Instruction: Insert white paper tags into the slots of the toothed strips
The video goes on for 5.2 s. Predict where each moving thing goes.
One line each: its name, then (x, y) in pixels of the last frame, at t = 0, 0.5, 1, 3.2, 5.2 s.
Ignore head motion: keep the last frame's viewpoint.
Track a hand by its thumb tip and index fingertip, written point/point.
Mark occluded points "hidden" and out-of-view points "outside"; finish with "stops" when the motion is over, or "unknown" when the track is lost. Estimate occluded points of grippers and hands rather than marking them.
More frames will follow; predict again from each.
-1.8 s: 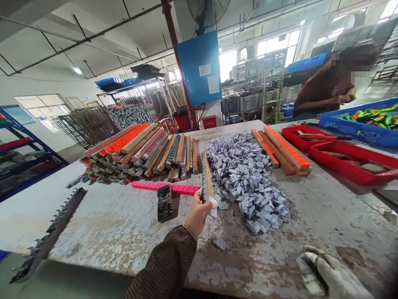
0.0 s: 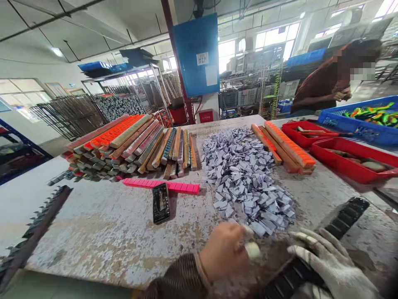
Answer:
black slotted wooden strip: (314, 249) (320, 241) (326, 234) (317, 262) (318, 253)
small bunch of white paper tags: hidden hidden (224, 168) (254, 239) (291, 290)
left hand: (250, 248)/(248, 233) (217, 152)/(213, 149) (228, 167)/(224, 162) (240, 230)/(249, 235) outside

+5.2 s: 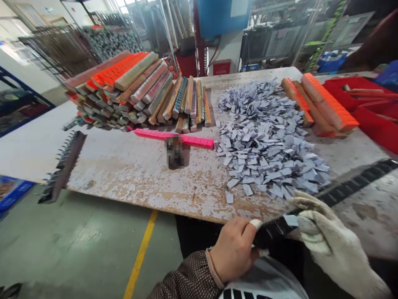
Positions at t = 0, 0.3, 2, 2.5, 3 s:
small bunch of white paper tags: (291, 221) (286, 226) (289, 231) (296, 235) (304, 239)
left hand: (256, 249)/(257, 229) (265, 236)/(264, 228) (290, 241)/(266, 244) (318, 269)/(283, 257) (288, 244)/(271, 237)
right hand: (301, 221)/(299, 221) (292, 223)/(293, 230) (300, 217)/(287, 206) unknown

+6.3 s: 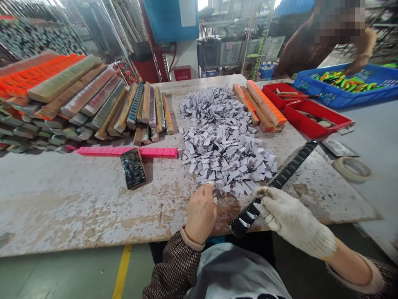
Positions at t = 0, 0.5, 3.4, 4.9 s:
black slotted wooden strip: (276, 184) (277, 183) (273, 187) (273, 191)
small bunch of white paper tags: (259, 207) (259, 206) (269, 213) (264, 206)
left hand: (209, 200)/(213, 189) (221, 211)/(221, 199) (269, 265)/(247, 235) (234, 195)/(236, 197)
right hand: (261, 204)/(263, 211) (262, 204)/(264, 210) (278, 209)/(275, 213) (254, 201)/(257, 193)

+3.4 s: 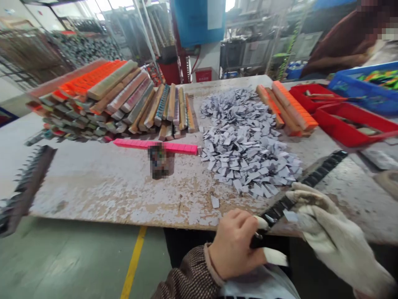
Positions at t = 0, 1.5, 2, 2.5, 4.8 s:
black slotted wooden strip: (298, 190) (298, 195) (295, 195) (296, 196) (286, 201)
small bunch of white paper tags: (291, 217) (286, 209) (281, 231) (293, 242) (290, 236)
left hand: (289, 265)/(265, 234) (254, 195)/(255, 197) (279, 236)/(252, 242) (301, 250)/(273, 256) (293, 242)/(258, 245)
right hand: (302, 213)/(299, 218) (275, 203)/(279, 195) (289, 212)/(276, 198) (298, 225)/(283, 207) (293, 223)/(281, 212)

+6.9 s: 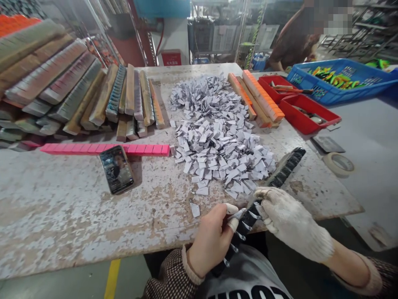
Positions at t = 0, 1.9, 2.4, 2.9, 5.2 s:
black slotted wooden strip: (258, 206) (262, 216) (260, 208) (257, 208) (250, 220)
small bunch of white paper tags: (260, 208) hidden (280, 206) (264, 201) (276, 204)
left hand: (234, 222)/(238, 216) (281, 257)/(253, 265) (250, 203)/(243, 199) (236, 177)/(233, 174) (239, 196)/(233, 190)

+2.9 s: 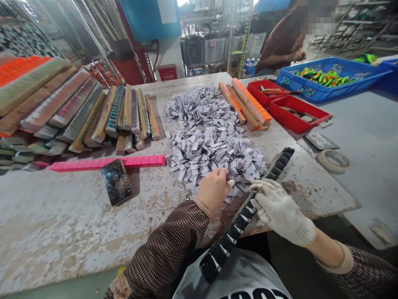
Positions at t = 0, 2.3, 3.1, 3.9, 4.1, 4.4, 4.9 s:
black slotted wooden strip: (249, 210) (238, 223) (237, 223) (239, 224) (235, 228) (240, 225) (235, 225)
small bunch of white paper tags: (255, 203) (261, 205) (257, 211) (267, 251) (270, 262) (255, 235) (259, 201)
left hand: (228, 181)/(225, 178) (230, 199)/(225, 194) (220, 200)/(223, 199) (247, 243)/(229, 257) (281, 289)/(239, 284) (251, 238)/(235, 254) (200, 185)/(197, 179)
right hand: (256, 198)/(253, 198) (272, 206)/(260, 204) (253, 205)/(252, 202) unknown

